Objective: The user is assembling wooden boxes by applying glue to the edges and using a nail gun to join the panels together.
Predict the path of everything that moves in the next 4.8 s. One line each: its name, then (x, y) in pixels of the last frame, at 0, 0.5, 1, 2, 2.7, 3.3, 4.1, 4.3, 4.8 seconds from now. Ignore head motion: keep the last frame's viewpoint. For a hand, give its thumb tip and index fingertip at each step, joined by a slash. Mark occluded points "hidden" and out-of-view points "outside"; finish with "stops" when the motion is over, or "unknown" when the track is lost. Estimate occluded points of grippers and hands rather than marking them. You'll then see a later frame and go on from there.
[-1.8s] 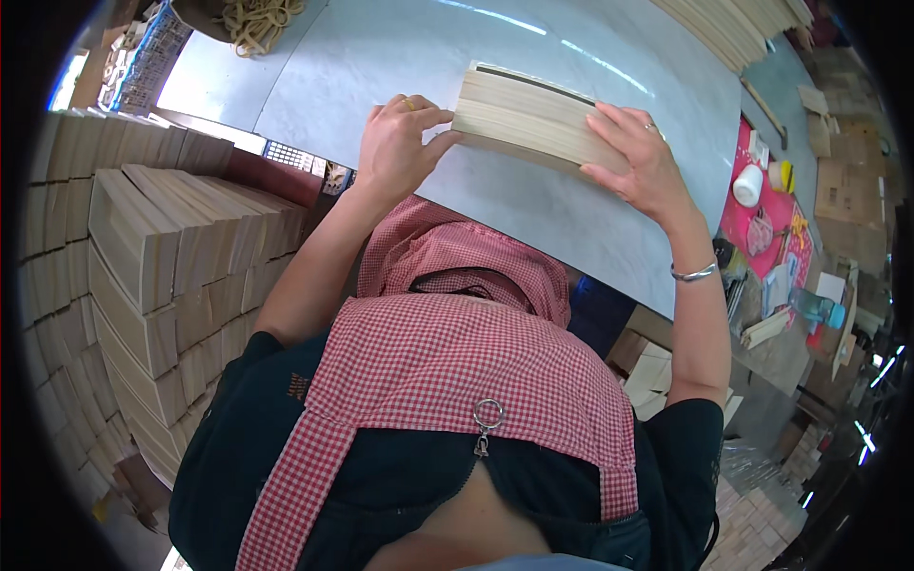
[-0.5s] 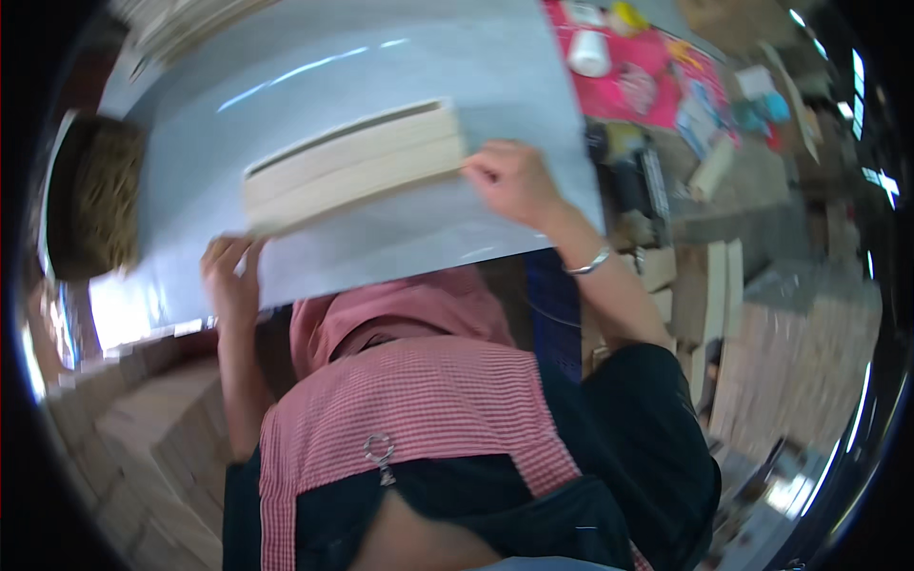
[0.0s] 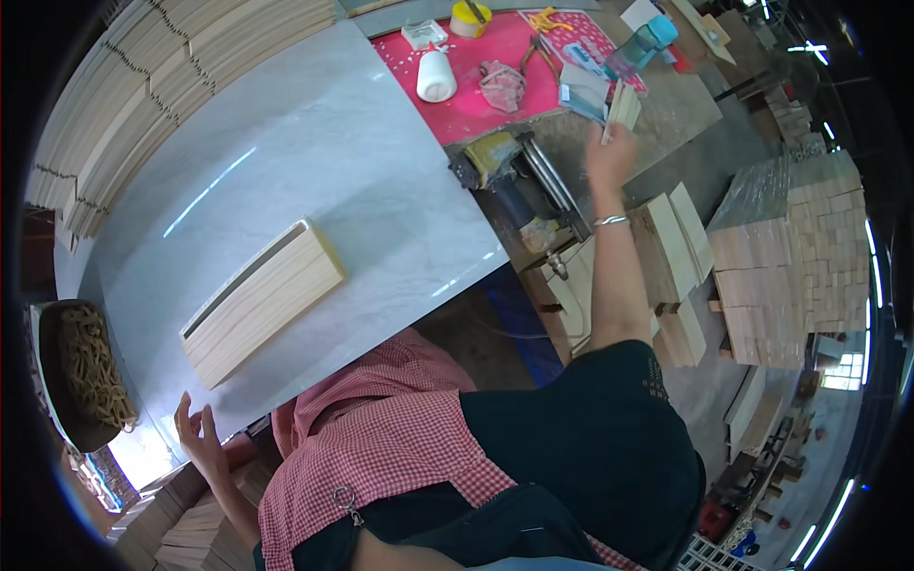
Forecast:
long wooden box: (264, 304) (264, 304) (264, 304) (264, 304) (264, 304) (259, 302) (242, 314) stops
thin wooden strip: (618, 108) (611, 120) (641, 121) (232, 274) (234, 268) (242, 269) hidden hidden hidden
left hand: (206, 411)/(188, 393) (204, 405)/(187, 390) (186, 410)/(168, 397) (186, 324)/(183, 312) (185, 316)/(185, 305) (187, 322)/(187, 313) (313, 307)/(275, 246) (318, 302)/(286, 241) (313, 302)/(283, 240)
right hand: (589, 130)/(598, 132) (605, 144)/(614, 153) (618, 139)/(620, 139) (311, 206)/(302, 205) (309, 199)/(304, 199) (319, 199)/(322, 195) (330, 231)/(330, 217) (328, 235)/(327, 220) (328, 240)/(323, 227)

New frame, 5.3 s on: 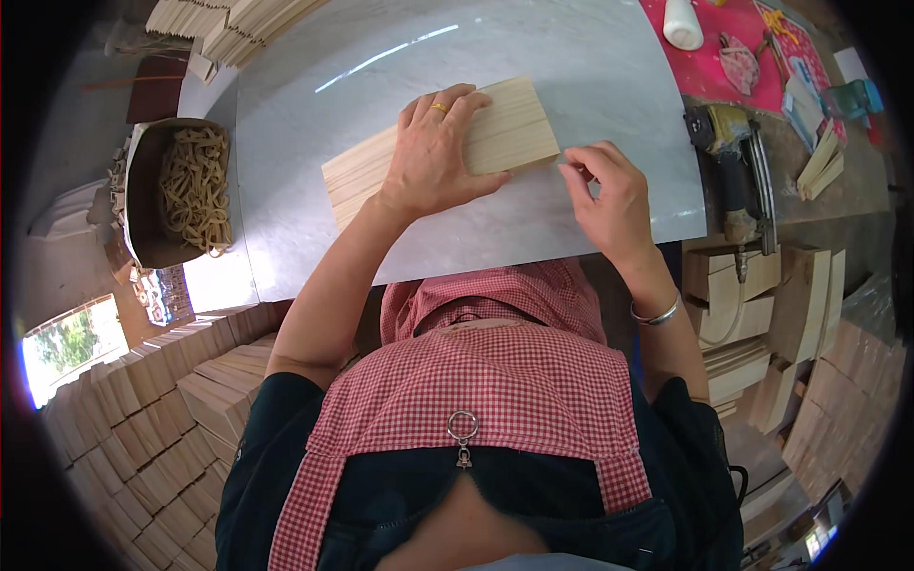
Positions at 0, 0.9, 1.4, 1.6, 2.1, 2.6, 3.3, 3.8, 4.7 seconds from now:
long wooden box: (464, 146) (464, 141) (465, 139) (462, 141) (467, 139) (437, 151) (440, 155) (447, 151) (450, 155)
yellow nail gun: (733, 164) (733, 164) (733, 164) (733, 164) (733, 164) (733, 164) (749, 130) (651, 158) (613, 109)
left hand: (497, 172)/(483, 100) (490, 175)/(483, 106) (493, 180)/(484, 112) (489, 177)/(479, 109) (499, 170)/(483, 103) (511, 164)/(490, 101) (532, 149)/(497, 87) stops
right hand: (574, 172)/(570, 160) (560, 139)/(563, 141) (540, 107)/(549, 116) (552, 149)/(556, 159) (566, 163)/(568, 158) (574, 161)/(575, 153) (743, 166)/(759, 164) (655, 200)/(671, 200) (618, 154)/(638, 160)

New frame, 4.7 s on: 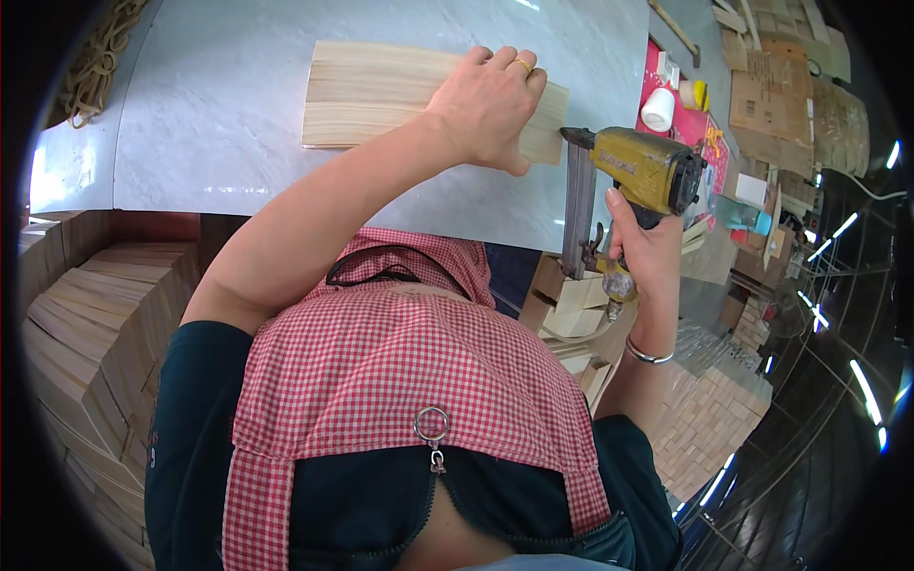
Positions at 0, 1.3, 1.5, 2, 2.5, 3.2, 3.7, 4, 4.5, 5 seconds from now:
long wooden box: (426, 100) (425, 105) (426, 103) (415, 100) (474, 86) (480, 84) (513, 70) (512, 68) (472, 55) (448, 62)
yellow nail gun: (640, 174) (646, 108) (649, 94) (674, 135) (633, 159) (619, 152) (581, 147) (573, 149) (553, 98) (545, 82)
left hand: (519, 143)/(527, 78) (518, 146)/(526, 81) (518, 147)/(527, 80) (350, 127)/(366, 36) (408, 108)/(418, 31) (401, 121)/(419, 32) (437, 119)/(470, 15) (434, 120)/(463, 12) (432, 122)/(445, 14) (412, 104)/(399, 20)
right hand: (611, 196)/(613, 203) (627, 135)/(632, 144) (636, 125)/(643, 139) (652, 159)/(655, 168) (608, 187)/(613, 189) (586, 187)/(597, 186) (551, 196)/(562, 185) (540, 197)/(554, 184) (523, 155)/(542, 139) (530, 144)/(550, 122)

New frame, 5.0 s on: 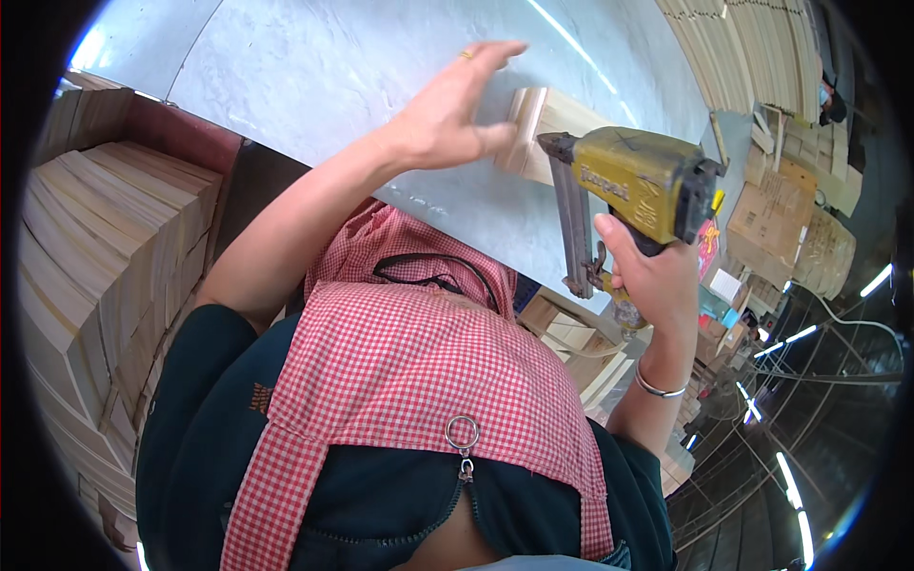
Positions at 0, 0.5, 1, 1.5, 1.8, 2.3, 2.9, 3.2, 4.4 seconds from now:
long wooden box: (560, 121) (557, 153) (556, 152) (596, 160) (598, 162) (601, 163) (604, 165) (624, 126) hidden
yellow nail gun: (637, 183) (662, 148) (655, 137) (701, 182) (693, 194) (689, 175) (705, 186) (680, 260) hidden
left hand: (512, 141)/(535, 61) (535, 112)/(517, 91) (530, 111)/(510, 87) (563, 135)/(575, 88) (555, 181)/(592, 134) (559, 182)/(595, 137) (552, 179)/(591, 135) (565, 129)/(571, 83) unknown
right hand: (605, 223)/(622, 209) (632, 179)/(639, 180) (629, 172)/(637, 176) (672, 201)/(675, 208) (667, 214)/(668, 217) (664, 196)/(664, 200) (680, 205)/(683, 209) (653, 275)/(666, 270) (598, 137)/(606, 124)

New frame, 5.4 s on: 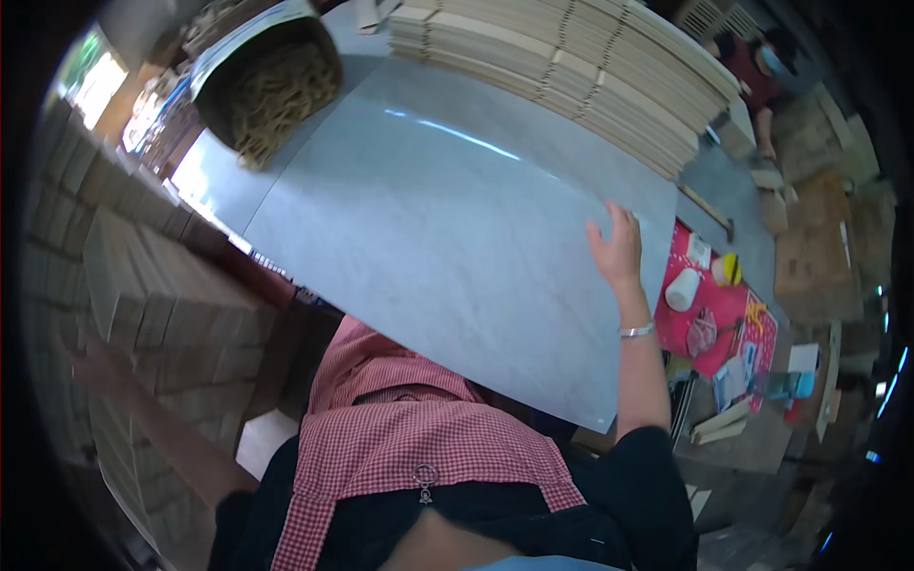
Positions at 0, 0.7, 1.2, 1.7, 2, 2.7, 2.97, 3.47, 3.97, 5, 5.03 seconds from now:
yellow nail gun: (680, 400) hidden hidden hidden hidden (654, 393) (679, 378) stops
long grooved wooden board: hidden (564, 79) (565, 78) (571, 81) (553, 89) (494, 244) (505, 251) (505, 249) (519, 230) (489, 301) (484, 301)
left hand: (87, 315)/(71, 319) (263, 194)/(260, 160) (342, 184)/(350, 147) (389, 172)/(379, 140) (487, 53)/(482, 82) (423, 210)/(429, 220) (409, 238)/(412, 230) (350, 193)/(374, 162) (355, 183)/(377, 154) (331, 247)/(343, 209) (330, 248)/(341, 211)
right hand: (593, 224)/(607, 204) (690, 146)/(695, 167) (689, 148)/(695, 166) (707, 144)/(696, 163) (706, 183)/(689, 205) (636, 395)/(662, 388) (660, 386)/(686, 379) (607, 315)/(610, 285) (623, 307)/(625, 288) (574, 375)/(585, 350) (577, 373)/(589, 348)

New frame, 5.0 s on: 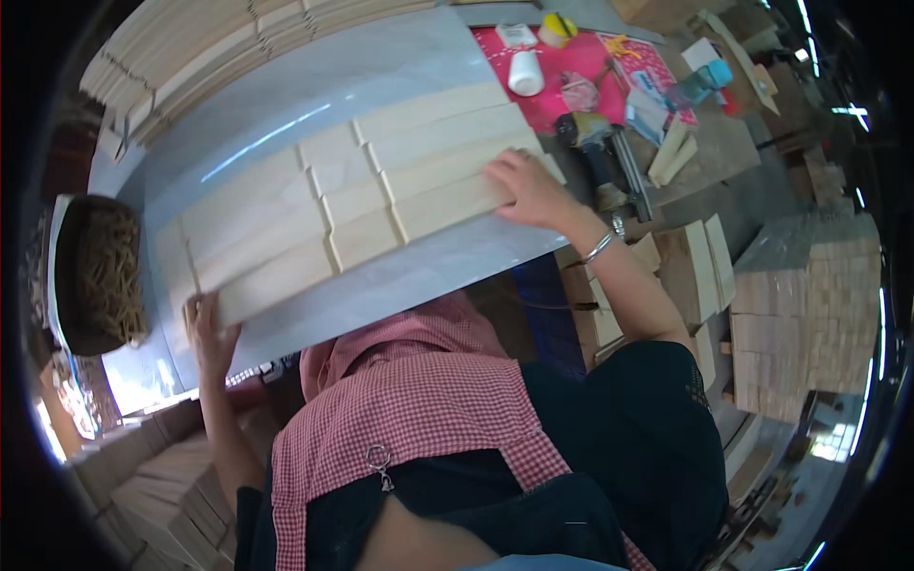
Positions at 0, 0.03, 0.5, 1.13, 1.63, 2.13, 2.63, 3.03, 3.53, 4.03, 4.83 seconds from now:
long grooved wooden board: (364, 238) (360, 243) (373, 292) (377, 269) stops
left hand: (237, 328)/(215, 294) (237, 330)/(215, 296) (254, 367)/(231, 340) (220, 340)/(184, 335) (204, 334)/(176, 334) (178, 276)/(163, 279) (176, 270)/(160, 277) (174, 251)/(160, 254) (177, 248)/(164, 254) (177, 245)/(164, 253) (373, 305)/(346, 245)
right hand: (496, 223)/(483, 196) (496, 219)/(484, 191) (517, 250)/(513, 218) (545, 205)/(552, 181) (545, 192)/(547, 171) (516, 137)/(518, 131) (520, 130)/(522, 124) (502, 109)/(506, 106) (506, 107)/(514, 105) (505, 104)/(515, 102) (411, 157)/(412, 127)

